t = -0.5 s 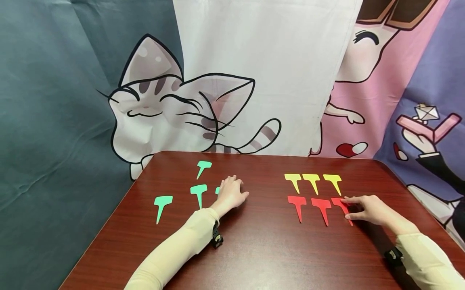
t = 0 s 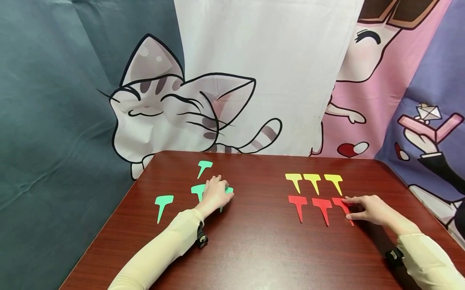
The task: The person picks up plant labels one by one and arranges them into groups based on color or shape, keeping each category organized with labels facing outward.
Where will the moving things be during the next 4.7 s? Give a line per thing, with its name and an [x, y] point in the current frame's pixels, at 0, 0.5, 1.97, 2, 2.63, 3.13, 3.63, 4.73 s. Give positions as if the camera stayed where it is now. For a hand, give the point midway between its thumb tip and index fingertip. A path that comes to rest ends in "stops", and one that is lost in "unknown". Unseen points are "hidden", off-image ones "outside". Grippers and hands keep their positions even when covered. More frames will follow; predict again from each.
green T-shaped plant label: [227, 192] [227, 192] [229, 195] [229, 195] [231, 195] [233, 194] [235, 194] [251, 195]
left hand: [230, 191] [222, 196] [222, 200] [222, 200] [223, 200] [224, 201] [228, 202] [243, 203]

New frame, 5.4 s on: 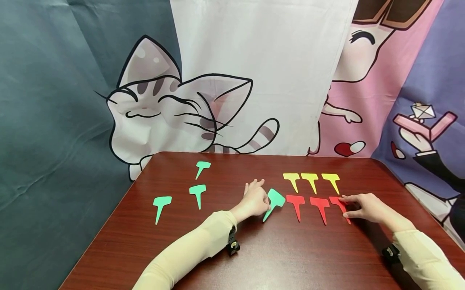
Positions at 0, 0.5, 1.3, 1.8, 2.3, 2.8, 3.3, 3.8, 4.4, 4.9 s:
green T-shaped plant label: [274, 202] [294, 211] [323, 223] [332, 227] [340, 229] [346, 231] [353, 233] [357, 235] [356, 237] [353, 237]
left hand: [268, 211] [288, 220] [314, 230] [325, 233] [335, 237] [346, 237] [356, 237] [358, 234] [355, 237] [334, 221]

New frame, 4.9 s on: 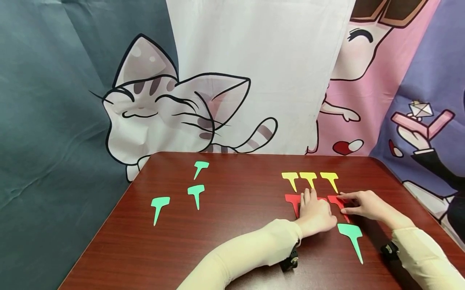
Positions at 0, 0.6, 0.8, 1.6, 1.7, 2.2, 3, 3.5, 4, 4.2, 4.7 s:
left hand: [332, 221] [299, 195] [291, 190] [254, 176] [252, 176] [238, 170] [221, 168] [204, 167] [187, 171] [181, 175] [170, 188]
right hand: [341, 206] [345, 206] [347, 209] [353, 227] [352, 228] [352, 233] [351, 232] [352, 236] stops

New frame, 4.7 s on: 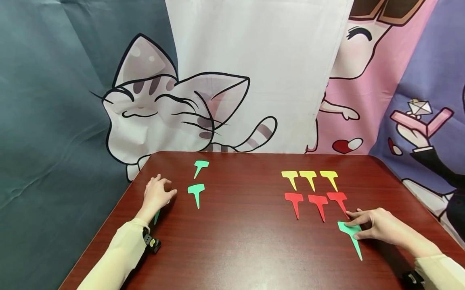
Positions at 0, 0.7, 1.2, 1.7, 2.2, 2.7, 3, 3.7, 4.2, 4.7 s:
green T-shaped plant label: [158, 211] [158, 211] [159, 205] [160, 204] [161, 201] [162, 197] [170, 193] [193, 191] [213, 194] [229, 196]
left hand: [170, 187] [156, 205] [153, 208] [152, 207] [154, 208] [154, 203] [162, 197] [187, 195] [207, 199] [225, 203]

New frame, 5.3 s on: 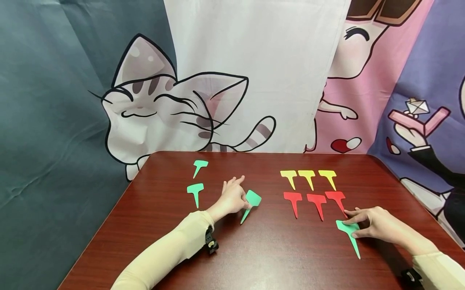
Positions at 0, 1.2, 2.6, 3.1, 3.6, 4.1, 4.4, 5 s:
green T-shaped plant label: [251, 202] [296, 223] [316, 231] [323, 232] stops
left hand: [247, 209] [291, 230] [313, 237] [322, 238] [323, 238] [313, 233] [306, 225] [282, 202]

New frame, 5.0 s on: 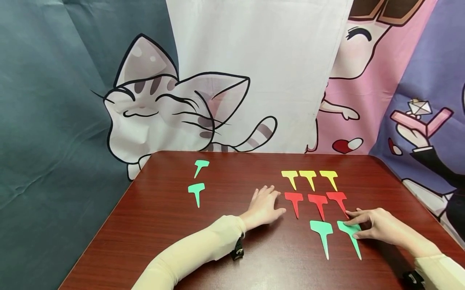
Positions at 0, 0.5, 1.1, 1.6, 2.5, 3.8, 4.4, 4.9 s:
left hand: [283, 202] [255, 191] [227, 186] [211, 189] [195, 196] [192, 196] [192, 199] [195, 199]

